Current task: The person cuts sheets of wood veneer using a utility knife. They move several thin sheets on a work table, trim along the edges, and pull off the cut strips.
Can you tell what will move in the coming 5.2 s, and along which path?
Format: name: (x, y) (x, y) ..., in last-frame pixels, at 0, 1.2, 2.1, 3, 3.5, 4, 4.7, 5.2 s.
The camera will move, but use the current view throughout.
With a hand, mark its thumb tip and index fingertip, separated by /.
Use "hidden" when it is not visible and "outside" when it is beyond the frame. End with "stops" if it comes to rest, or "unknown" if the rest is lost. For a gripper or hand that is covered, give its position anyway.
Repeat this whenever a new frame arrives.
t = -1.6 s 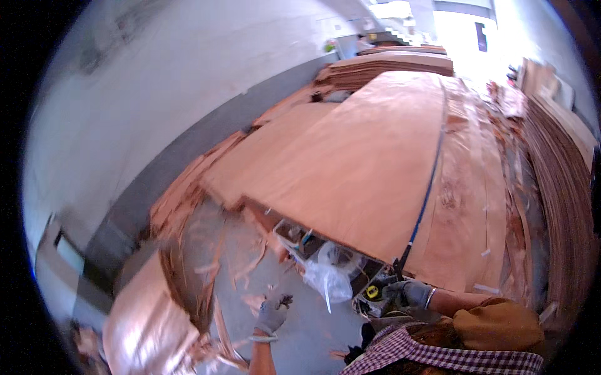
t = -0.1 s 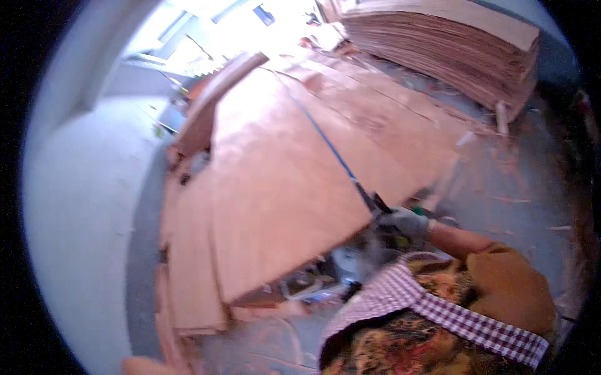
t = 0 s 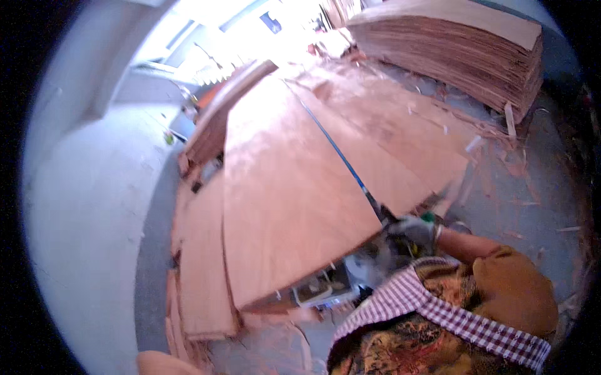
long blue rod with black handle: (336, 150) (336, 150) (336, 150) (336, 150) (330, 164) (342, 180) (416, 198) (382, 233)
black utility knife: (388, 215) (458, 252) hidden (395, 248) (385, 213) (435, 204) (463, 219) (448, 264)
large thin wood veneer sheet: (315, 164) (315, 164) (315, 164) (315, 164) (315, 164) (291, 196) (324, 220) (318, 234)
left hand: (335, 325)/(328, 300) outside outside (337, 331)/(346, 319) (290, 315)/(292, 313) (259, 316)/(262, 317) (250, 317)/(247, 313) (250, 311)/(258, 317)
right hand: (386, 233)/(381, 234) (467, 263)/(464, 267) (465, 271)/(465, 275) (404, 257)/(399, 258) (393, 222)/(396, 210) (431, 214)/(433, 215) (453, 229)/(460, 232) (437, 274)/(443, 276)

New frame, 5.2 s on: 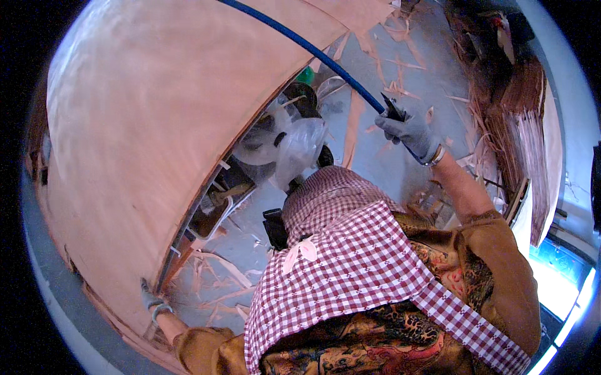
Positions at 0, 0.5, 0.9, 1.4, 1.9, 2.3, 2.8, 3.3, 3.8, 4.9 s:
long blue rod with black handle: (312, 50) (269, 17) (168, 2) (167, 134) (201, 248) (259, 140) (432, 114) (473, 52) (516, 18) hidden
black utility knife: (392, 107) (386, 97) (372, 82) (380, 136) (375, 149) (372, 160) (432, 112) (486, 53) (516, 19) hidden
large thin wood veneer sheet: (155, 117) (146, 118) (141, 65) (186, 25) (171, 34) (159, 21) (239, 12) outside outside outside
left hand: (141, 280)/(153, 277) (144, 295)/(146, 300) (109, 258)/(108, 259) (133, 136)/(122, 135) (137, 190)/(131, 193) (42, 203)/(44, 181) (277, 184)/(275, 178) (351, 55)/(362, 56) outside outside
right hand: (378, 122)/(383, 124) (371, 105)/(372, 107) (361, 97)/(362, 96) (375, 148)/(375, 143) (363, 190)/(360, 186) (369, 174)/(365, 173) (432, 128)/(425, 135) (489, 58)/(481, 66) (516, 20)/(508, 20) unknown

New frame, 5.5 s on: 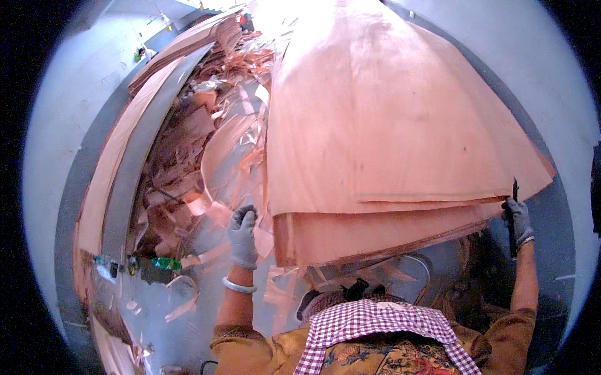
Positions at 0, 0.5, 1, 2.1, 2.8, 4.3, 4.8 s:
long blue rod with black handle: (512, 234) (504, 217) (519, 224) (525, 225) (535, 210) (530, 211) (543, 201)
black utility knife: (515, 192) (503, 189) (520, 192) (522, 194) (531, 179) (534, 212) (546, 207)
large thin wood veneer sheet: (376, 112) (351, 122) (388, 121) (388, 122) (401, 159) (415, 123) (418, 119)
left hand: (249, 213)/(250, 209) (228, 209)/(225, 211) (267, 205)/(275, 225) (275, 246)/(266, 244) (264, 255)/(269, 255) (414, 247)/(428, 228) (407, 246)/(422, 228)
right hand: (511, 196)/(506, 206) (502, 194)/(497, 190) (519, 199)/(517, 188) (520, 204)/(518, 195) (531, 189)/(528, 183) (528, 220)/(529, 223) (544, 216)/(545, 216)

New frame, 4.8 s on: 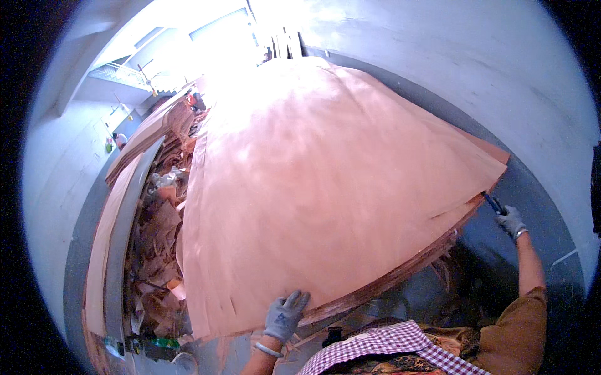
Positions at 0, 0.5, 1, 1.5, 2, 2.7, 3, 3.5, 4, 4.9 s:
long blue rod with black handle: (491, 202) (436, 135) (239, 162) (187, 213) (169, 216) (147, 253) (141, 249) (160, 232) (141, 244) (102, 330)
black utility knife: (498, 205) (514, 219) (306, 206) (215, 232) (188, 228) (175, 293) (169, 294) (184, 256) (165, 271) (121, 355)
large thin wood veneer sheet: (319, 178) (305, 171) stops
left hand: (300, 313)/(308, 297) (302, 312)/(310, 295) (261, 361)/(255, 347) outside outside outside outside outside outside outside
right hand: (497, 218)/(500, 216) (510, 229)/(513, 231) (301, 216)/(300, 227) (214, 240)/(218, 249) (190, 234)/(192, 246) (176, 303)/(188, 307) (171, 304)/(182, 309) (185, 269)/(194, 274) (167, 283)/(172, 286) (123, 361)/(126, 361)

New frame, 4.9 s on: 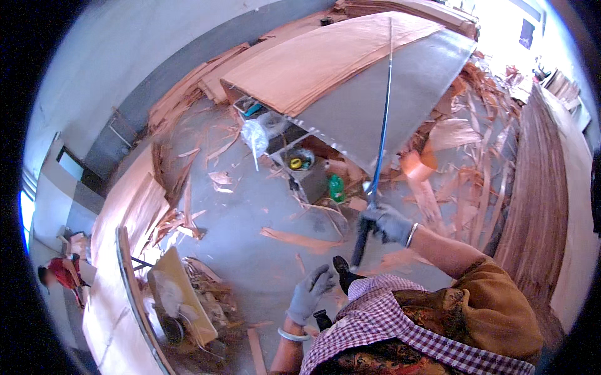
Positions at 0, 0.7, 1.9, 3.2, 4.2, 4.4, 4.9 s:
long blue rod with black handle: (384, 131) (267, 120) (275, 69) (243, 99) (232, 96) stops
black utility knife: (372, 199) (293, 103) (298, 108) (259, 71) (265, 83) (266, 88) (260, 83)
large thin wood veneer sheet: (324, 56) (324, 56) (324, 56) (310, 62) (323, 67) (323, 70) (317, 69)
left hand: (328, 284)/(328, 272) (206, 207)/(205, 203) (225, 120)/(224, 120) (237, 111)/(239, 115) (255, 93)/(253, 93) (254, 90)/(253, 94) (259, 91)/(258, 91)
right hand: (364, 213)/(363, 213) (285, 110)/(283, 113) (289, 110)/(294, 116) (252, 75)/(254, 78) (255, 87)/(257, 90) (257, 89)/(260, 93) (252, 86)/(255, 89)

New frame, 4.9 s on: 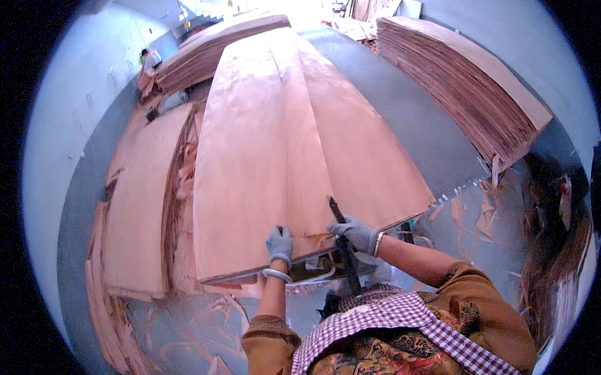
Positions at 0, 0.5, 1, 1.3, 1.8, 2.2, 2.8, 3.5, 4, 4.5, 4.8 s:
long blue rod with black handle: (350, 272) (350, 272) (350, 272) (330, 275) (465, 192) (471, 204) (471, 238) (476, 225) (468, 225) (468, 228) (473, 226)
black utility knife: (336, 211) (344, 217) (342, 224) (319, 204) (431, 116) (456, 170) (461, 196) (465, 182) (454, 179) (454, 184) (459, 180)
large thin wood veneer sheet: (286, 141) (292, 145) (291, 137) (286, 139) (277, 133) (315, 144) (315, 134) (308, 129) (298, 127) (299, 133) (302, 153)
left hand: (297, 227)/(282, 230) (286, 228)/(278, 228) (263, 250)/(257, 252) (248, 258)/(247, 261) (224, 295)/(223, 286) (240, 293)/(244, 280) (252, 268)/(253, 263) (224, 258)/(225, 252) (205, 260)/(206, 263) (210, 264)/(210, 267) (212, 265)/(212, 266)
right hand: (332, 225)/(330, 226) (338, 235)/(333, 229) (330, 234)/(331, 238) (311, 221)/(312, 228) (421, 136)/(428, 158) (455, 179)/(458, 177) (462, 203)/(465, 206) (462, 189)/(463, 189) (451, 187)/(452, 183) stops

